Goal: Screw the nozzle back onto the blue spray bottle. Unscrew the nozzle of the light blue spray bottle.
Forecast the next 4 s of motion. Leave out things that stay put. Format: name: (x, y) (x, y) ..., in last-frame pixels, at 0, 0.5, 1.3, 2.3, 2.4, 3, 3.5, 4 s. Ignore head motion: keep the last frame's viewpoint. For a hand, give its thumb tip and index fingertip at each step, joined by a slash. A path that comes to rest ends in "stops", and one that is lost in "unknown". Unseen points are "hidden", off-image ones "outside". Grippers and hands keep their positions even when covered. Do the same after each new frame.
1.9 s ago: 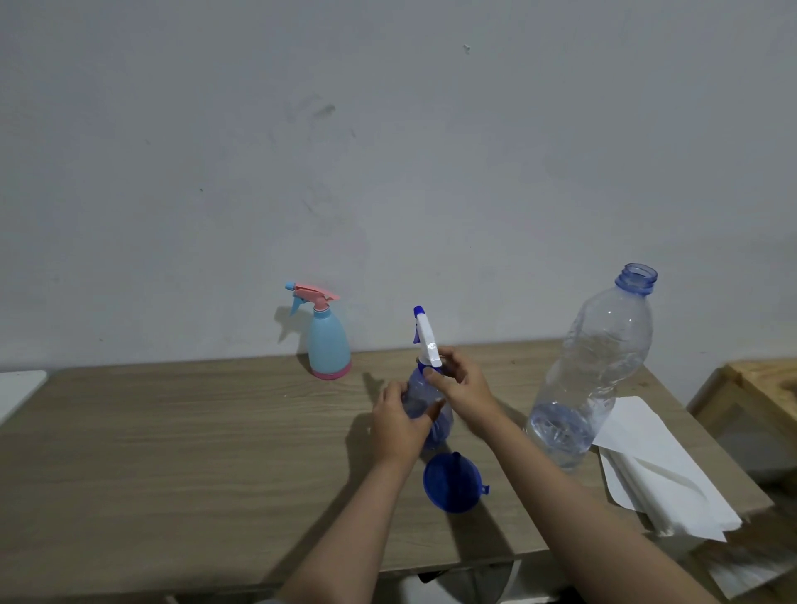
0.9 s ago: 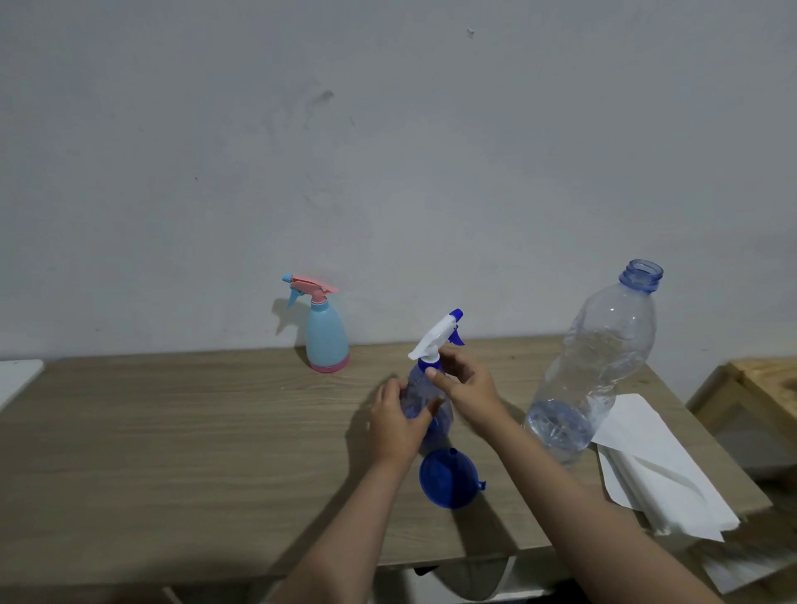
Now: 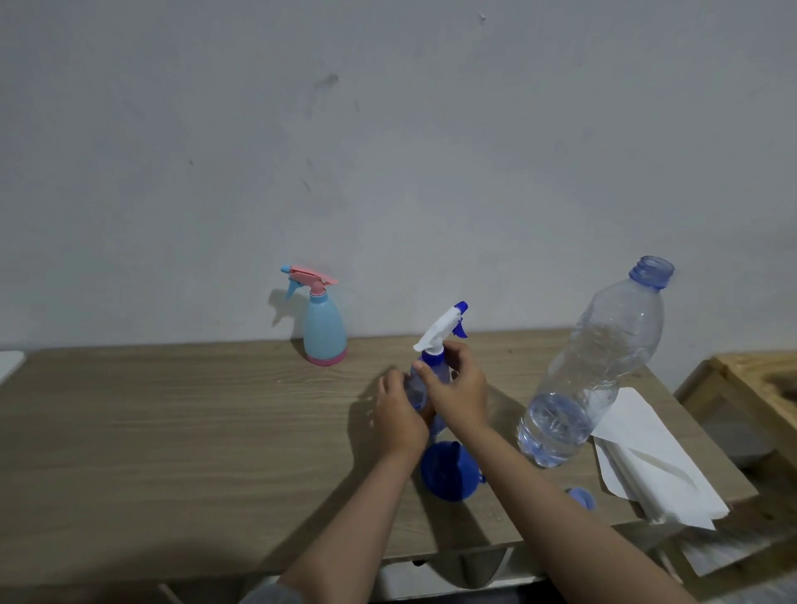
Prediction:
translucent blue spray bottle: (426, 392) (400, 388) (391, 570) (394, 413) (398, 399) (404, 328) (403, 319) (403, 315)
white and blue spray nozzle: (441, 329) (419, 306) (315, 461) (384, 304) (388, 294) (391, 270) (395, 265) (399, 265)
left hand: (422, 391)/(411, 385) (378, 409)/(343, 392) (249, 567)/(194, 571) (413, 425)/(367, 375) (420, 414)/(372, 360) (414, 337)/(394, 315) (414, 326)/(390, 311) (341, 332)/(303, 311)
right hand: (418, 364)/(437, 345) (398, 308)/(407, 302) (315, 487)/(322, 487) (395, 290)/(396, 280) (403, 285)/(400, 283) (408, 269)/(405, 265) (413, 276)/(411, 264) (321, 284)/(322, 271)

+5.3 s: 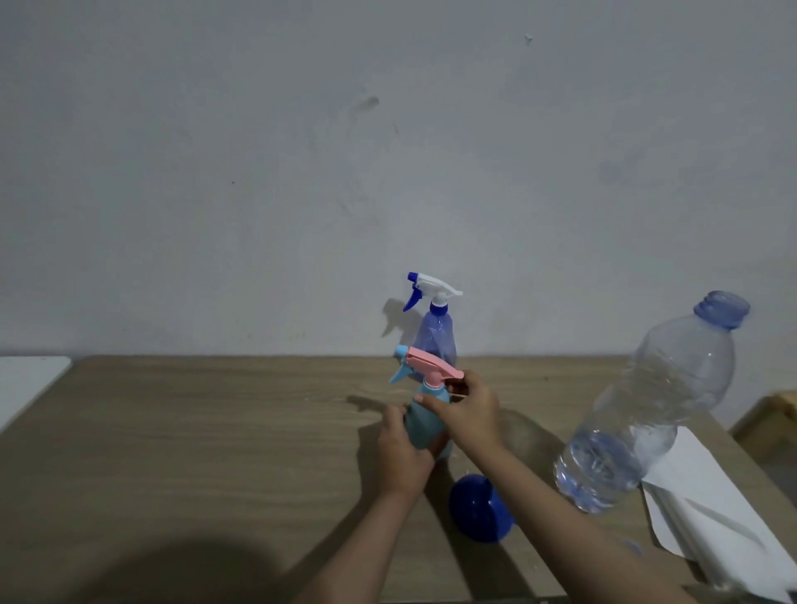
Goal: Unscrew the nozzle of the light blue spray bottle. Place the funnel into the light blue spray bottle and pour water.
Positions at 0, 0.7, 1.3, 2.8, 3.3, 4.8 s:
pink and blue spray nozzle: (428, 366) (429, 371) (436, 377) (484, 228) (500, 409) (491, 444)
dark blue funnel: (479, 508) (479, 508) (479, 508) (479, 508) (479, 508) (492, 393)
right hand: (415, 394)/(439, 375) (420, 392)/(443, 375) (429, 400)/(430, 379) (482, 268)/(502, 252) (509, 425)/(521, 419) (473, 406)/(498, 363)

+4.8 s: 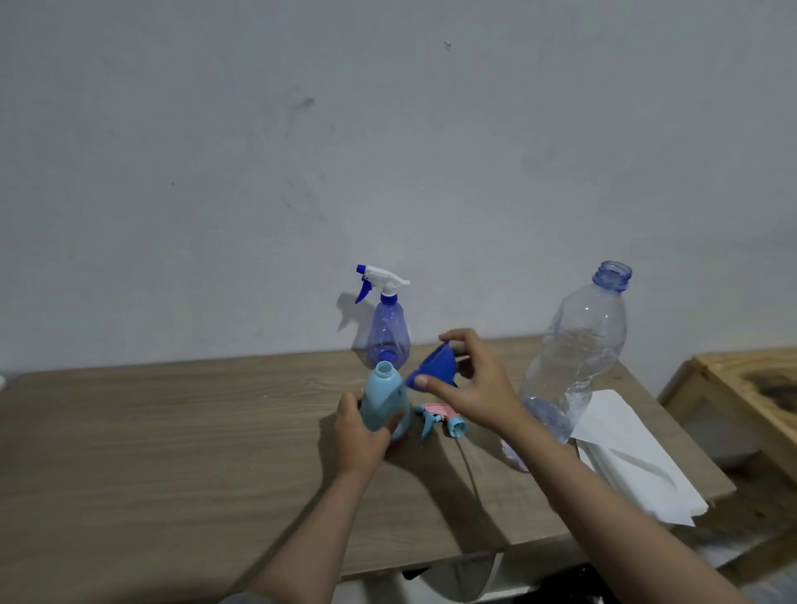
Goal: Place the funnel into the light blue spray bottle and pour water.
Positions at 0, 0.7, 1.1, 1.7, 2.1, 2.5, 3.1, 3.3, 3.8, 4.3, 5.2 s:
dark blue funnel: (435, 369) (393, 335) (383, 350) stops
large clear plastic water bottle: (572, 361) (572, 361) (572, 361) (572, 361) (572, 361) (552, 350) (540, 415) (545, 424) (538, 416) (545, 399) (539, 351)
left hand: (402, 417)/(368, 403) (402, 413)/(368, 402) (403, 413)/(368, 398) (411, 401)/(341, 375) (412, 362)/(368, 328) (411, 363)/(364, 330) (413, 367)/(360, 330) (403, 365)/(362, 332) (400, 368)/(371, 335) stops
right hand: (415, 380)/(437, 340) (381, 355)/(413, 325) (372, 377)/(399, 337) (472, 409)/(502, 379) (540, 372)/(645, 319) (520, 326)/(594, 260) (470, 385)/(442, 305) (470, 397)/(431, 323) (467, 400)/(417, 339) (470, 394)/(415, 336) (495, 315)/(527, 226)

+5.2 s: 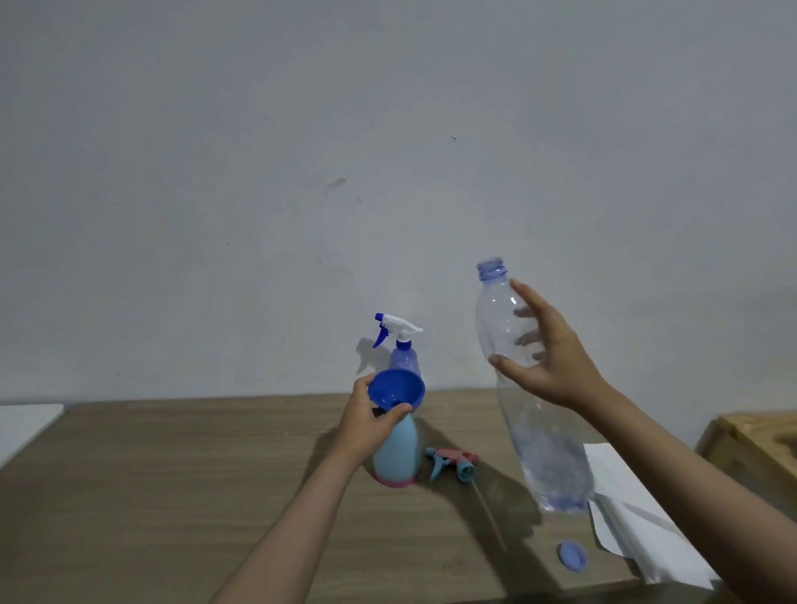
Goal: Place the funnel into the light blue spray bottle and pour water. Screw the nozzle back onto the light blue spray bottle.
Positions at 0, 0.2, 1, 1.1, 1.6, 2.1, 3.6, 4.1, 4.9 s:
pink and blue spray nozzle: (452, 460) (452, 460) (452, 460) (452, 460) (452, 460) (452, 460) (452, 460) (446, 458) (442, 315)
dark blue funnel: (396, 390) (396, 390) (396, 390) (395, 390) (386, 388) (435, 392) (430, 532) stops
large clear plastic water bottle: (533, 392) (537, 390) (550, 402) stops
left hand: (410, 405)/(381, 376) (411, 405)/(379, 375) (413, 420)/(361, 387) (414, 434)/(371, 404) (411, 439)/(382, 422) stops
right hand: (492, 358)/(515, 281) (514, 372)/(563, 308) (413, 403)/(422, 342) (388, 404)/(400, 336) (382, 409)/(369, 365) (424, 398)/(439, 366) (454, 494)/(458, 461) (453, 469)/(458, 461) (444, 335)/(462, 310)

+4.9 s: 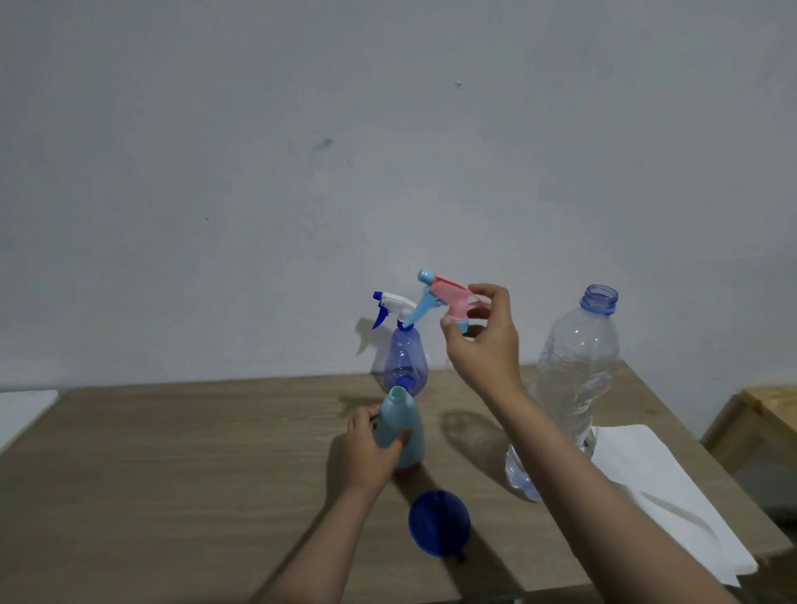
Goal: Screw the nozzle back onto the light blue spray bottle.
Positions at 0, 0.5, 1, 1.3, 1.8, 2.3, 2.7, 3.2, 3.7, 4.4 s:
pink and blue spray nozzle: (446, 296) (415, 295) (401, 324) (393, 379) (392, 375) (391, 371) (393, 370) (402, 373) stops
right hand: (448, 318)/(469, 290) (407, 316)/(435, 291) (396, 344)/(418, 319) (391, 398)/(405, 373) (385, 407)/(396, 392) (387, 396)/(394, 386) (389, 400)/(393, 386) (388, 407)/(397, 389) stops

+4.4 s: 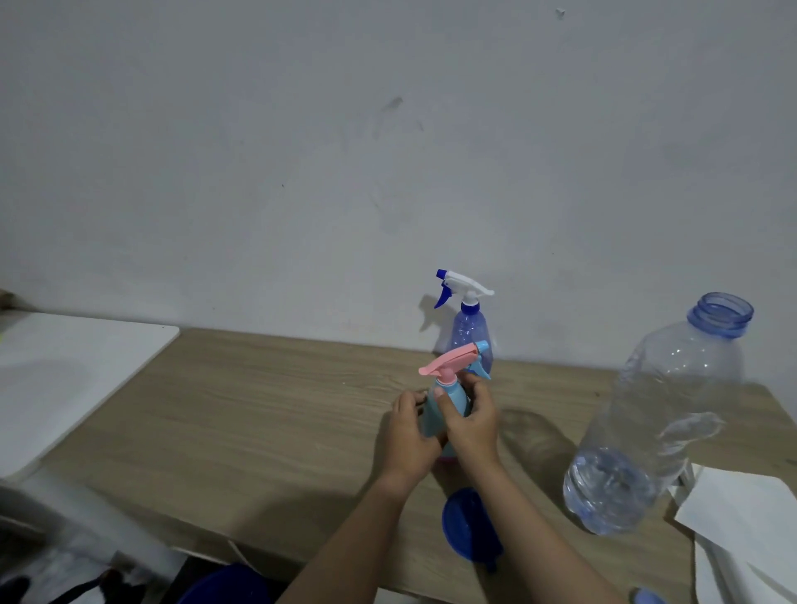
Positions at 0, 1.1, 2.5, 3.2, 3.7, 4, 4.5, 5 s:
light blue spray bottle: (442, 415) (442, 415) (440, 410) (432, 439) (367, 472) (381, 559) (366, 546) (365, 487)
pink and blue spray nozzle: (453, 362) (453, 363) (452, 364) (449, 369) (373, 363) (332, 452) (326, 445) (346, 379)
left hand: (450, 428)/(429, 401) (447, 428)/(429, 404) (438, 403)/(429, 401) (407, 446)/(401, 433) (309, 495)/(283, 465) (273, 538)/(228, 501) (275, 545)/(227, 512) (382, 502)/(337, 444)
right hand: (436, 391)/(451, 376) (437, 391)/(447, 376) (434, 388)/(447, 381) (423, 389)/(463, 361) (346, 378)/(349, 378) (316, 469)/(313, 464) (308, 461)/(313, 466) (324, 375)/(342, 353)

